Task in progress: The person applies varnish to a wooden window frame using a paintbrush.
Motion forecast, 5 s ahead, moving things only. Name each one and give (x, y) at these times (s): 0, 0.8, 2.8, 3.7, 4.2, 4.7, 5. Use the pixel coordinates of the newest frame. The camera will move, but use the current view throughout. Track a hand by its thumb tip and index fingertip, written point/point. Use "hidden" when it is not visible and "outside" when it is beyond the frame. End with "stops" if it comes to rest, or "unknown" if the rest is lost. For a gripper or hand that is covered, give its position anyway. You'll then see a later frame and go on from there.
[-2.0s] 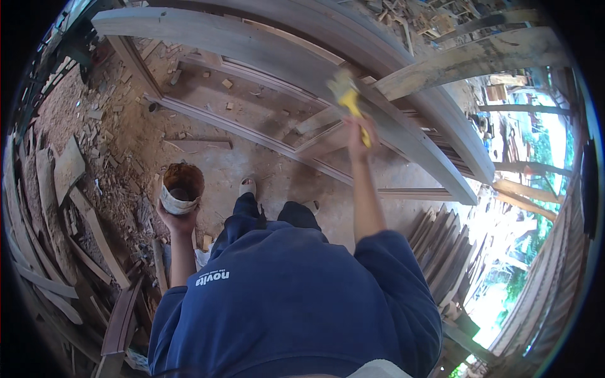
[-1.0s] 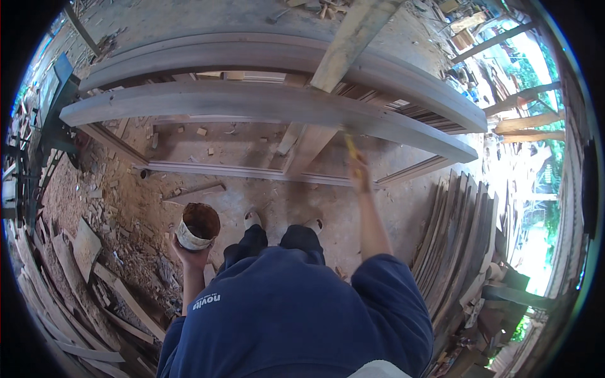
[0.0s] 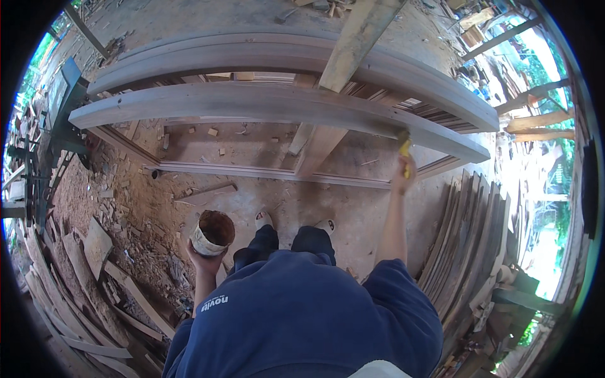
yellow-handled paintbrush: (405, 150) (388, 138) (404, 139) (240, 214) (258, 203) (380, 148) (459, 146)
stained varnish can: (213, 234) (94, 364) hidden (212, 212) (237, 194) (221, 220) (233, 229)
left hand: (187, 239)/(201, 227) (86, 354)/(60, 338) unknown
right hand: (398, 157)/(397, 155) (392, 143)/(392, 140) (402, 139)/(400, 137) (252, 213)/(245, 210) (265, 208)/(257, 206) (390, 159)/(389, 154) (460, 143)/(460, 141)

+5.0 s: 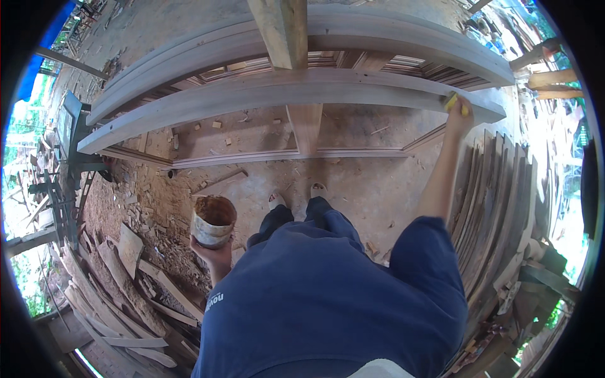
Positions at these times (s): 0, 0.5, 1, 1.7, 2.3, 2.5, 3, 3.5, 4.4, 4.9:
yellow-handled paintbrush: (455, 102) (302, 63) (435, 80) (148, 114) (200, 120) (168, 134) (289, 115) (169, 135) (169, 135) (154, 149)
stained varnish can: (213, 221) (228, 223) (237, 229) (151, 228) (159, 225) (158, 221) (167, 220) (164, 218) (168, 214) (169, 221)
left hand: (203, 235)/(199, 224) (233, 237)/(207, 232) (215, 244)/(222, 230) (137, 239)/(145, 226) (144, 234)/(153, 222) (142, 232)/(151, 220) (149, 228)/(159, 218) (147, 226)/(158, 216) (150, 220)/(161, 209) (152, 226)/(162, 216)
right hand: (455, 98)/(455, 95) (302, 66)/(301, 65) (440, 66)/(436, 67) (147, 109)/(146, 107) (202, 131)/(197, 127) (178, 147)/(170, 145) (286, 126)/(284, 125) (175, 134)/(170, 134) (178, 150)/(175, 138) (163, 151)/(162, 156)

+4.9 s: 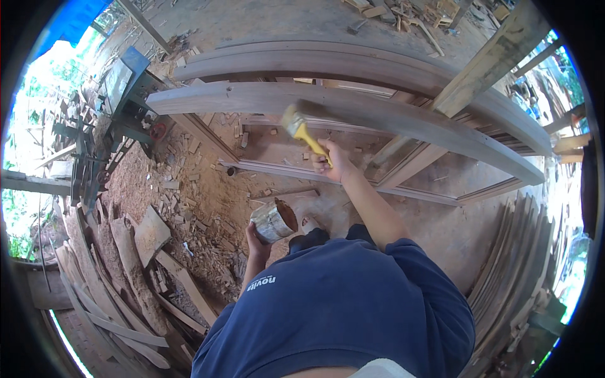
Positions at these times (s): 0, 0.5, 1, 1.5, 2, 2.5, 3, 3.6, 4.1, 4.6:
yellow-handled paintbrush: (304, 135) (454, 163) (327, 117) (376, 143) (360, 129) (275, 118) (442, 162) (284, 101) (266, 120) (232, 130)
stained varnish can: (274, 221) (281, 221) (272, 234) (267, 235) (261, 233) (259, 253) (241, 239) (217, 228) (187, 209) (174, 183)
left hand: (250, 222)/(261, 214) (257, 220)/(269, 214) (250, 237)/(261, 227) (244, 238)/(256, 229) (238, 236)/(250, 227) (239, 259)/(251, 249) (220, 247)/(230, 237) (198, 234)/(208, 228) (168, 213)/(181, 206) (157, 181)/(170, 178)
right hand: (319, 142)/(312, 147) (442, 161)/(440, 161) (315, 132)/(334, 119) (368, 157)/(378, 143) (339, 140)/(360, 130) (273, 141)/(279, 121) (425, 160)/(427, 157) (284, 110)/(291, 106) (270, 132)/(275, 124) (227, 140)/(232, 138)

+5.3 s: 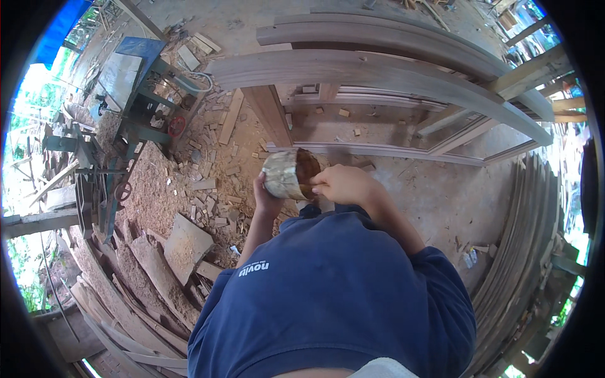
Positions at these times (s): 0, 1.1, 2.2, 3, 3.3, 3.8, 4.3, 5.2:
yellow-handled paintbrush: (313, 182) (441, 75) (335, 78) (253, 90) (248, 90) (431, 107) (281, 100) (450, 111)
stained varnish can: (289, 175) (235, 207) (241, 226) (253, 234) (255, 258) (240, 210) (247, 217) (243, 218)
left hand: (260, 172)/(276, 162) (213, 221)/(222, 208) (222, 240)/(231, 228) (233, 248)/(241, 235) (238, 272)/(246, 259) (220, 223)/(229, 212) (228, 229)/(237, 215) (222, 226)/(232, 216)
right hand: (316, 184)/(312, 177) (440, 72)/(444, 75) (349, 93)/(350, 85) (265, 100)/(266, 92) (259, 99)/(265, 94) (423, 115)/(426, 118) (287, 109)/(293, 109) (444, 115)/(446, 118)

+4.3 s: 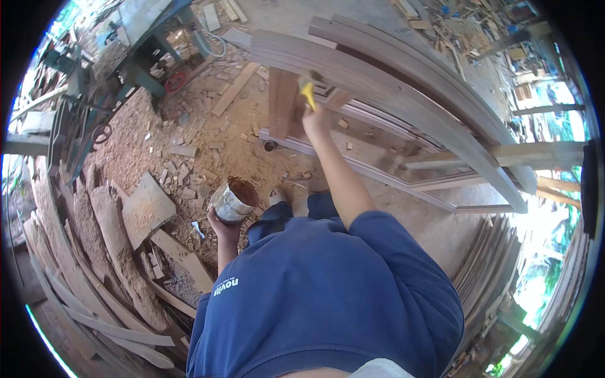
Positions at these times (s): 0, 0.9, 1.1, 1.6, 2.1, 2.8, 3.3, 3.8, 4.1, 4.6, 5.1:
yellow-handled paintbrush: (308, 94) (453, 161) (435, 129) (260, 176) (303, 204) (317, 232) (332, 234) (329, 212) (315, 92) (299, 42) (366, 88)
stained varnish can: (233, 200) (228, 200) (225, 200) (227, 208) (264, 206) (286, 231) (297, 226) (291, 197) (206, 170) (194, 158) (203, 145)
left hand: (210, 207)/(222, 195) (205, 203)/(216, 194) (202, 206)/(213, 195) (204, 214)/(215, 201) (232, 202)/(250, 188) (260, 225)/(274, 213) (276, 219)/(283, 201) (270, 186)/(280, 174) (185, 172)/(197, 159) (172, 156)/(186, 149) (182, 140)/(196, 136)
right hand: (311, 105)/(316, 107) (446, 162)/(446, 165) (426, 139)/(427, 142) (286, 176)/(283, 166) (323, 211)/(317, 200) (327, 239)/(320, 227) (337, 239)/(333, 227) (333, 208)/(326, 204) (342, 85)/(331, 88) (295, 38)/(298, 34) (353, 98)/(355, 90)

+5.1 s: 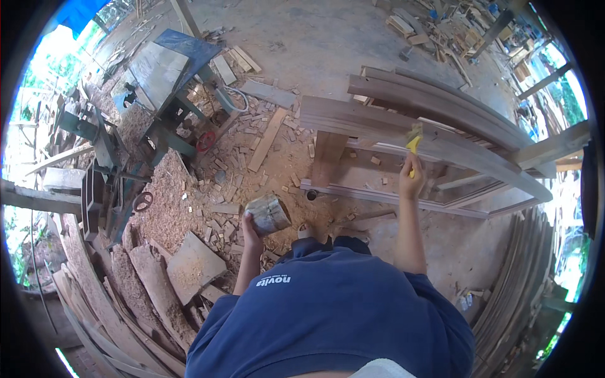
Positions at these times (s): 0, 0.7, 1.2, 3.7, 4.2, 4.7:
yellow-handled paintbrush: (414, 146) (418, 163) (306, 128) (450, 176) (489, 180) (504, 197)
stained varnish can: (268, 215) (265, 227) (254, 227) (387, 208) hidden hidden
left hand: (247, 213)/(257, 206) (245, 224)/(255, 218) (232, 230)/(241, 220) (385, 192)/(382, 193) unknown
right hand: (404, 157)/(405, 150) (405, 174)/(404, 168) (307, 151)/(302, 146) (450, 192)/(442, 184) (482, 191)/(483, 186) (494, 203)/(495, 202)

